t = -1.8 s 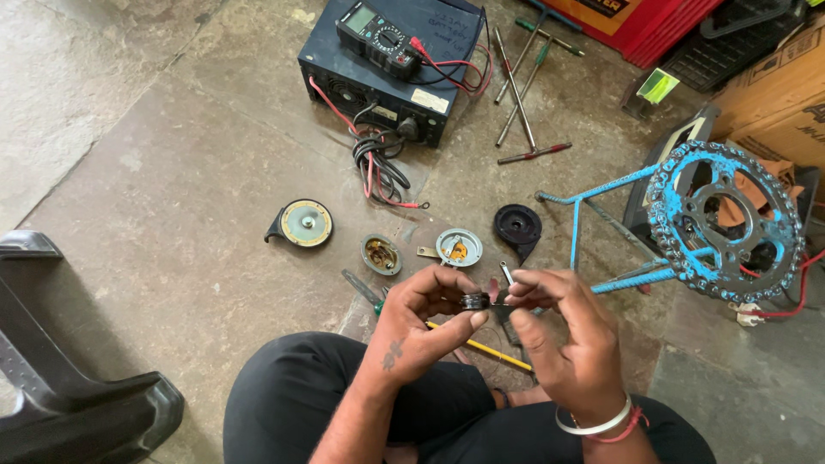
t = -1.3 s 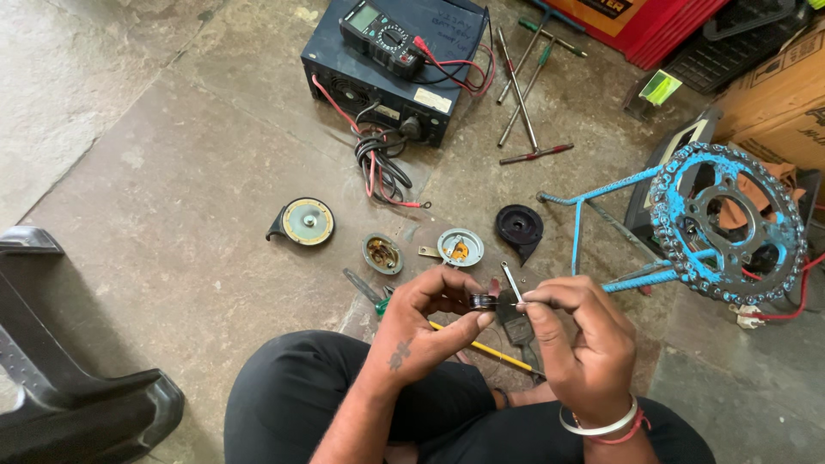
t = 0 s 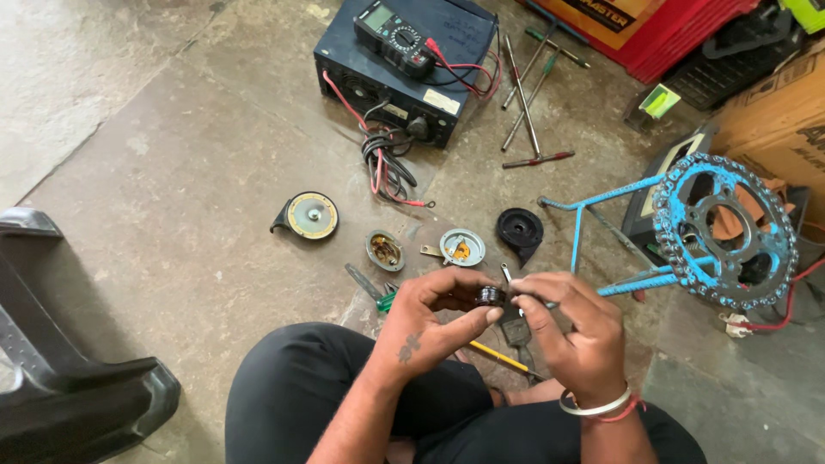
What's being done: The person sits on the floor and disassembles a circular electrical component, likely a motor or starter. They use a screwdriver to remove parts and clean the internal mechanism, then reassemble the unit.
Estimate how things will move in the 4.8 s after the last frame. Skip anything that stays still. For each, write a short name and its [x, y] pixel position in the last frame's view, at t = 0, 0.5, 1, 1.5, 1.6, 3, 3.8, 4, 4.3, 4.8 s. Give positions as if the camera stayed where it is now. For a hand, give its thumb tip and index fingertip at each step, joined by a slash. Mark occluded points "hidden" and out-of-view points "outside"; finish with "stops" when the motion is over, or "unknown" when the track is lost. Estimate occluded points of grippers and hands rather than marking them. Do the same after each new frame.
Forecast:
small black wire coil bobbin: [490, 296] [491, 306] [492, 308] [488, 316] [486, 311] [488, 315] [484, 316] [485, 316] [487, 317] [481, 304]
left hand: [493, 317]/[492, 286] [496, 326]/[493, 300] [495, 328]/[490, 304] [487, 336]/[486, 311] [486, 332]/[484, 307] [475, 322]/[486, 321] [473, 322]/[484, 323] [474, 323]/[483, 326] [481, 329]/[485, 323] [479, 319]/[476, 297]
right hand: [523, 296]/[520, 283] [513, 309]/[517, 297] [516, 310]/[516, 298] [504, 316]/[514, 305] [509, 312]/[517, 302] [500, 339]/[498, 299] [507, 332]/[499, 304] [507, 328]/[499, 303] [506, 318]/[501, 298] [530, 309]/[526, 292]

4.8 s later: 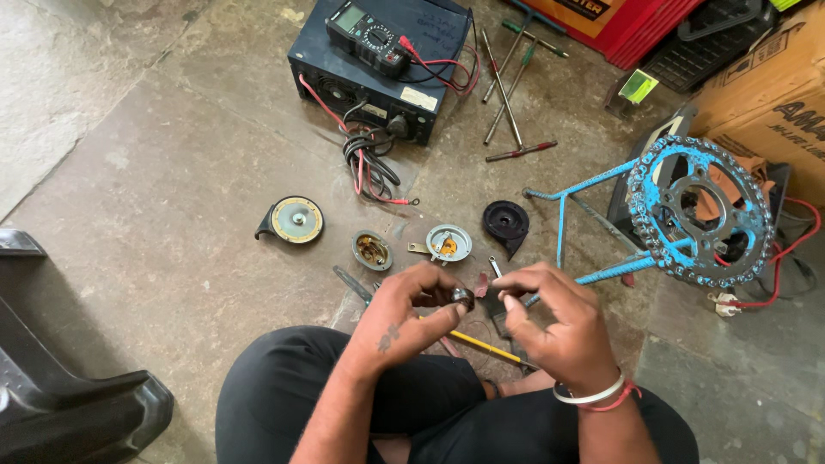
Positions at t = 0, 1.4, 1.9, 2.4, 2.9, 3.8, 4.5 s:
small black wire coil bobbin: [462, 298] [444, 256] [460, 264] [464, 267] [466, 267] [467, 276] [469, 274]
left hand: [460, 313]/[457, 291] [424, 262]/[441, 249] [439, 265]/[465, 267] [445, 266]/[475, 268] [451, 271]/[477, 277] [463, 284]/[472, 281] [466, 283]/[472, 285]
right hand: [509, 300]/[504, 283] [468, 267]/[466, 257] [478, 289]/[481, 253] [475, 286]/[477, 252] [474, 287]/[474, 253] [482, 285]/[474, 262] [481, 282]/[476, 258]

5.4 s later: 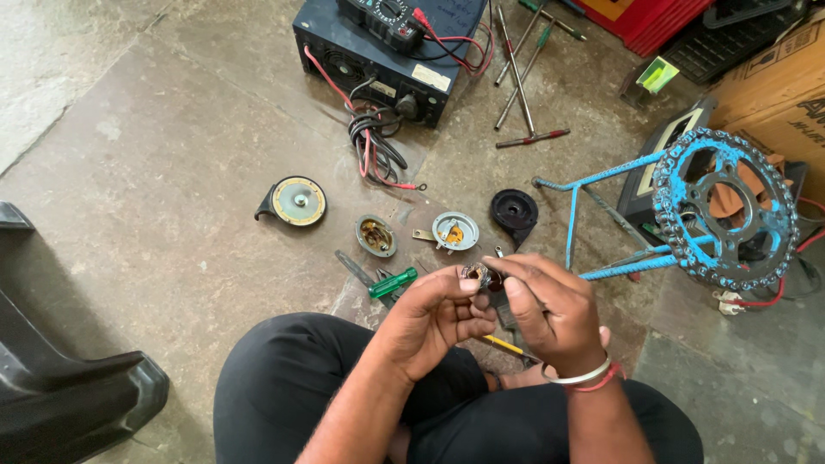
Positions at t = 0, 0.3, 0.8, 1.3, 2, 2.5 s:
small black wire coil bobbin: [480, 276] [476, 278] [483, 278] [482, 275] [465, 258] [469, 259]
left hand: [466, 282]/[477, 283] [472, 291]/[473, 273] [483, 299]/[483, 268] [483, 296]/[481, 269] [471, 278]/[467, 253] [464, 275]/[472, 247]
right hand: [511, 280]/[494, 259] [499, 285]/[496, 267] [506, 283]/[508, 272] [525, 274]/[525, 271] [513, 259]/[514, 256] [465, 274]/[480, 273]

